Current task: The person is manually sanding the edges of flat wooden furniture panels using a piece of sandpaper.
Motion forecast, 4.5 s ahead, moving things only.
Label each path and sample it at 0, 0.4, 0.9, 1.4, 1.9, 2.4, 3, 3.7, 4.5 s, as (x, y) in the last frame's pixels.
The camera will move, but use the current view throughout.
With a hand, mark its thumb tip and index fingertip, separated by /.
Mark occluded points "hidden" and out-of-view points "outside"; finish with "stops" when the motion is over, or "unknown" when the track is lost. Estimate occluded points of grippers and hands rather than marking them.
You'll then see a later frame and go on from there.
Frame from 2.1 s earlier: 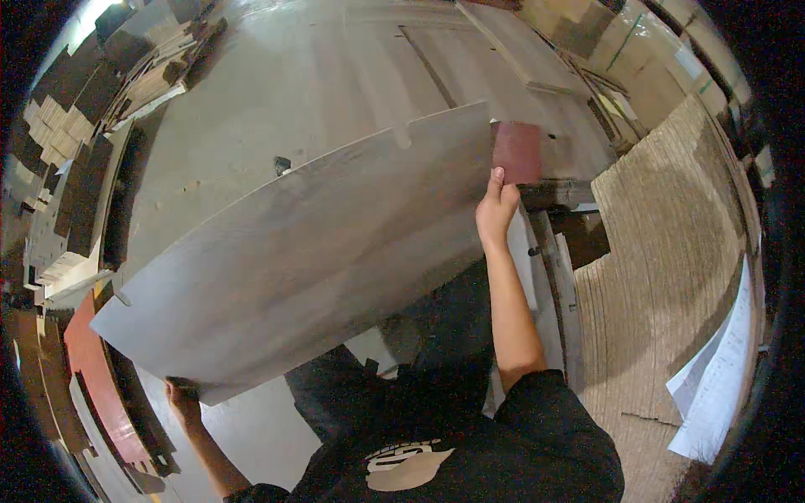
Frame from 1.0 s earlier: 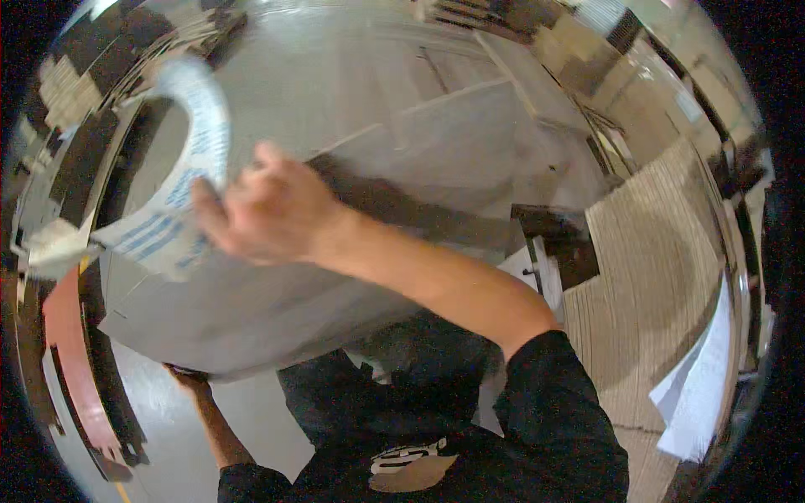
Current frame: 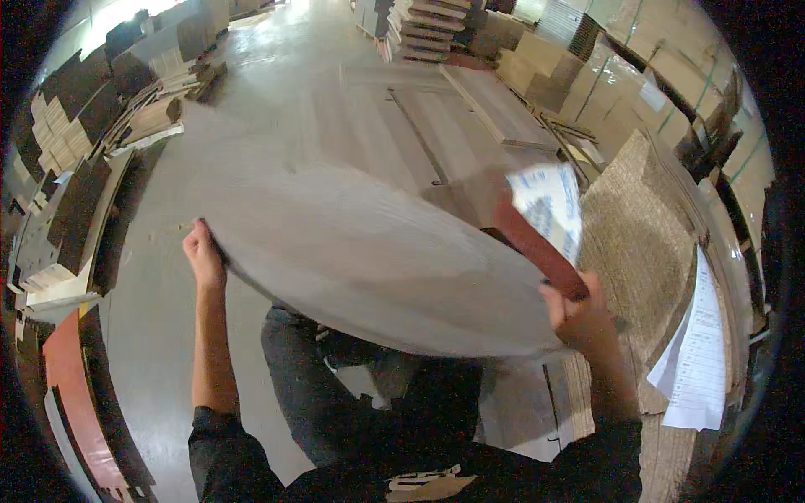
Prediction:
red sandpaper sheet with printed white back: (543, 226) (653, 276) (693, 347) (610, 364) (589, 387) (569, 355) (404, 279) (403, 274) (446, 319)
grey-brown notched wooden panel: (371, 264) (459, 215) (558, 321) (535, 343) (523, 364) (501, 329) stops
grey-brown notched wooden panel: (358, 132) (362, 149) (366, 168) (371, 195) (364, 224) (353, 248) (362, 257) (347, 268) (345, 271)
left hand: (197, 222)/(215, 235) (287, 127)/(293, 143) (372, 247)/(360, 205) (341, 285)/(346, 241) (315, 328)/(324, 282) (302, 351)/(310, 302) (373, 215)/(357, 189) (381, 216)/(364, 185) (387, 216)/(374, 182)
right hand: (543, 295)/(547, 272) (618, 339)/(642, 298) (667, 400)/(682, 392) (588, 391)/(602, 410) (569, 414)/(584, 428) (556, 378)/(559, 381) (438, 301)/(418, 286) (399, 315)/(385, 294) (447, 337)/(435, 355)

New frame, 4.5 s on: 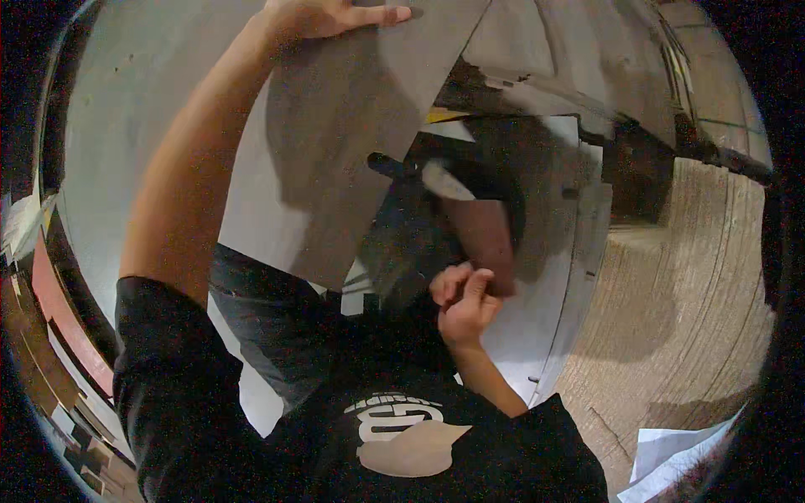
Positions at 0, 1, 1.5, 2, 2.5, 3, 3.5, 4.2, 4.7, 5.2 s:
red sandpaper sheet with printed white back: (475, 229) (431, 216) (511, 198) (506, 205) (528, 175) (428, 41) (429, 58) (485, 217) (397, 78) (417, 77)
grey-brown notched wooden panel: (321, 101) (346, 36) (343, 11) (254, 57) (240, 60) (238, 51) (230, 68) stops
left hand: (410, 20)/outside (350, 1)/outside (186, 229)/(156, 229) (130, 282)/(125, 272) (95, 244)/(94, 240) (102, 227)/(93, 233) (300, 44)/outside unknown
right hand: (470, 266)/(443, 282) (394, 240)/(377, 260) (485, 239)/(444, 218) (485, 245)/(455, 225) (466, 209)/(454, 189) (378, 105)/(384, 82) (389, 106)/(395, 118) (458, 241)/(433, 259) (410, 122)/(415, 75) (396, 125)/(396, 131)

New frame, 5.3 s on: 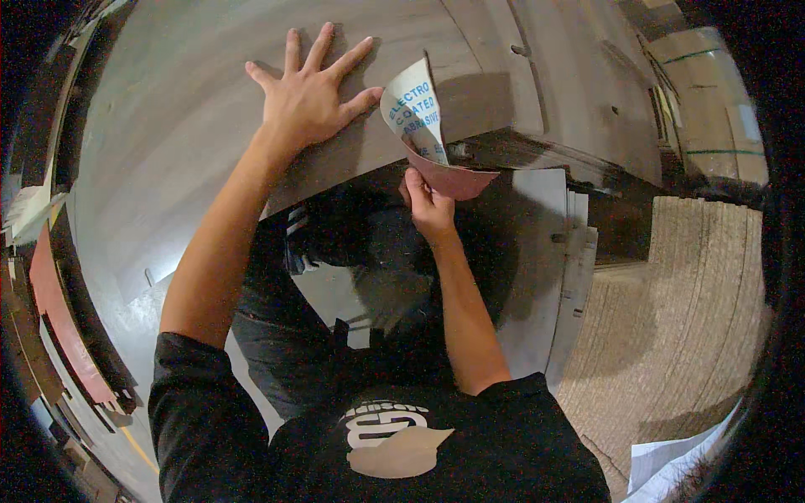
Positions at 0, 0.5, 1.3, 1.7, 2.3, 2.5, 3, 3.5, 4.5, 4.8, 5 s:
red sandpaper sheet with printed white back: (428, 132) (511, 174) (380, 92) outside (626, 15) (603, 26) hidden (97, 13) (82, 52) hidden (100, 145)
grey-brown notched wooden panel: (271, 117) (278, 120) (250, 112) (244, 82) (280, 87) (301, 94) (292, 164) (255, 164) (259, 142) (273, 133) (260, 145)
right hand: (406, 175)/(405, 183) (461, 197)/(458, 180) (415, 122)/(402, 85) (528, 80)/(556, 42) (638, 69)/(656, 29) (617, 80)/(626, 45) outside (112, 67)/(73, 58) (133, 60)/(81, 84) outside/(122, 6) (124, 55)/(134, 39)

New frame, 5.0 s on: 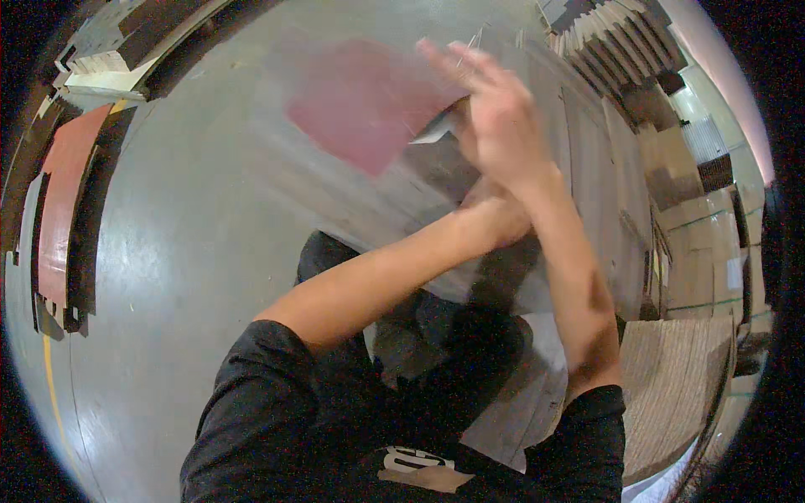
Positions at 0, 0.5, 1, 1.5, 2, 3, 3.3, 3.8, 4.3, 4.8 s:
red sandpaper sheet with printed white back: (365, 107) (545, 34) (412, 47) (407, 63) (584, 134) (638, 273) (601, 249) (683, 360) (710, 354) (743, 342)
grey-brown notched wooden panel: (421, 199) (432, 203) (430, 199) (422, 203) (428, 205) (437, 218) (429, 250) (442, 108) (534, 243) (595, 465)
left hand: (539, 216)/(545, 204) (525, 233)/(528, 220) (544, 217)/(549, 207) (521, 237)/(508, 237) (521, 227)/(507, 224) (480, 162)/(460, 143) (412, 195)/(412, 177) (278, 16)/(272, 16) (670, 174)/(651, 164) (641, 419)/(674, 386)
right hand: (458, 89)/(457, 82) (510, 91)/(503, 89) (445, 103)/(430, 90) (419, 102)/(408, 110) (605, 153)/(587, 151) (608, 300)/(620, 283) (561, 290)/(584, 267) (661, 380)/(658, 346) unknown

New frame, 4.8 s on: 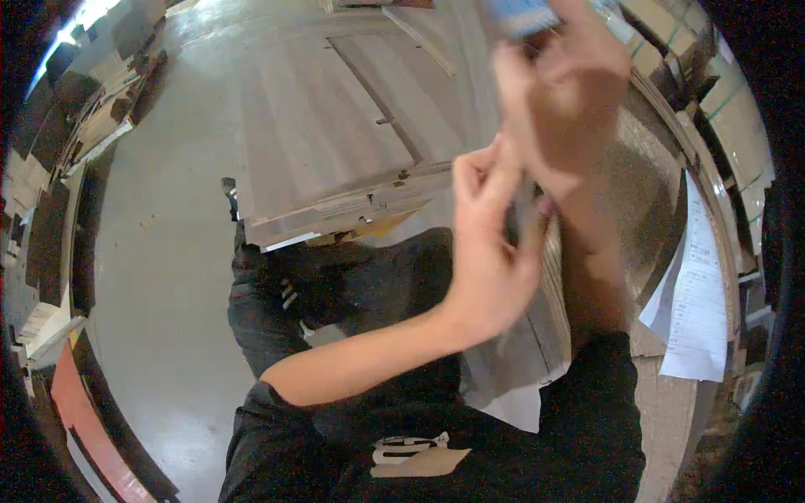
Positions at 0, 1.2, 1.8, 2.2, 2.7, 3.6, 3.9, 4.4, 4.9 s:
red sandpaper sheet with printed white back: (522, 19) (595, 302) (557, 292) (533, 286) (463, 139) (351, 179) (334, 189) (381, 188) (350, 221)
grey-brown notched wooden panel: (528, 302) (431, 244) (448, 251) (380, 224) stops
grey-brown notched wooden panel: (314, 113) (314, 113) (314, 113) (318, 132) (321, 135) (293, 182) (287, 189) hidden hidden
left hand: (534, 216)/(524, 152) (516, 332)/(487, 291) (369, 192)/(356, 157) (328, 206)/(328, 166) (303, 227)/(319, 197) (255, 272)/(250, 227) (287, 170)/(275, 149) unknown
right hand: (505, 18)/outside (560, 375)/(580, 332) (531, 338)/(545, 307) (524, 312)/(537, 283) (449, 166)/(442, 156) (372, 225)/(359, 198) (351, 228)/(342, 211) (401, 207)/(392, 218) (359, 253)/(361, 257)

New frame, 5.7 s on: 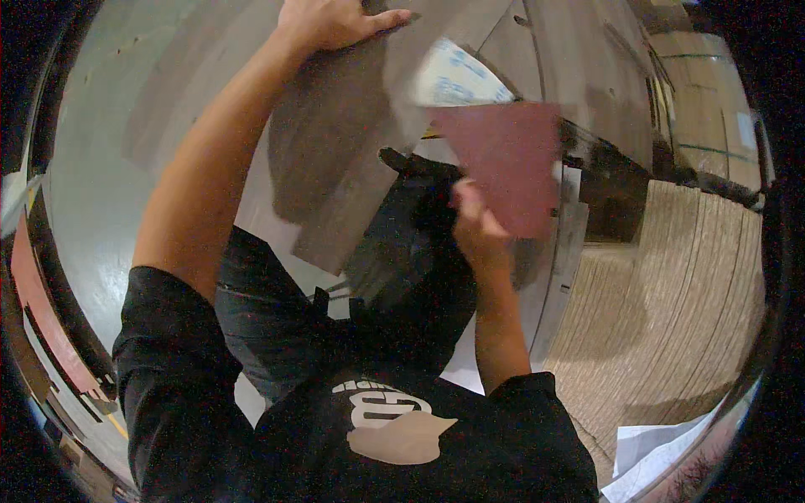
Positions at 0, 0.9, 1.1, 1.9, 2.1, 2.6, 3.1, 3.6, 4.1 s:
red sandpaper sheet with printed white back: (491, 141) (406, 136) (395, 163) (471, 231) (484, 169) (471, 149) (427, 150) (414, 141) (426, 136)
right hand: (445, 195)/(447, 185) (403, 196)/(401, 187) (392, 197)/(395, 175) (466, 269)/(422, 271) (417, 209)/(406, 201) (411, 207)/(407, 200) (424, 203)/(413, 205) (411, 210)/(400, 197) (402, 201)/(385, 169)

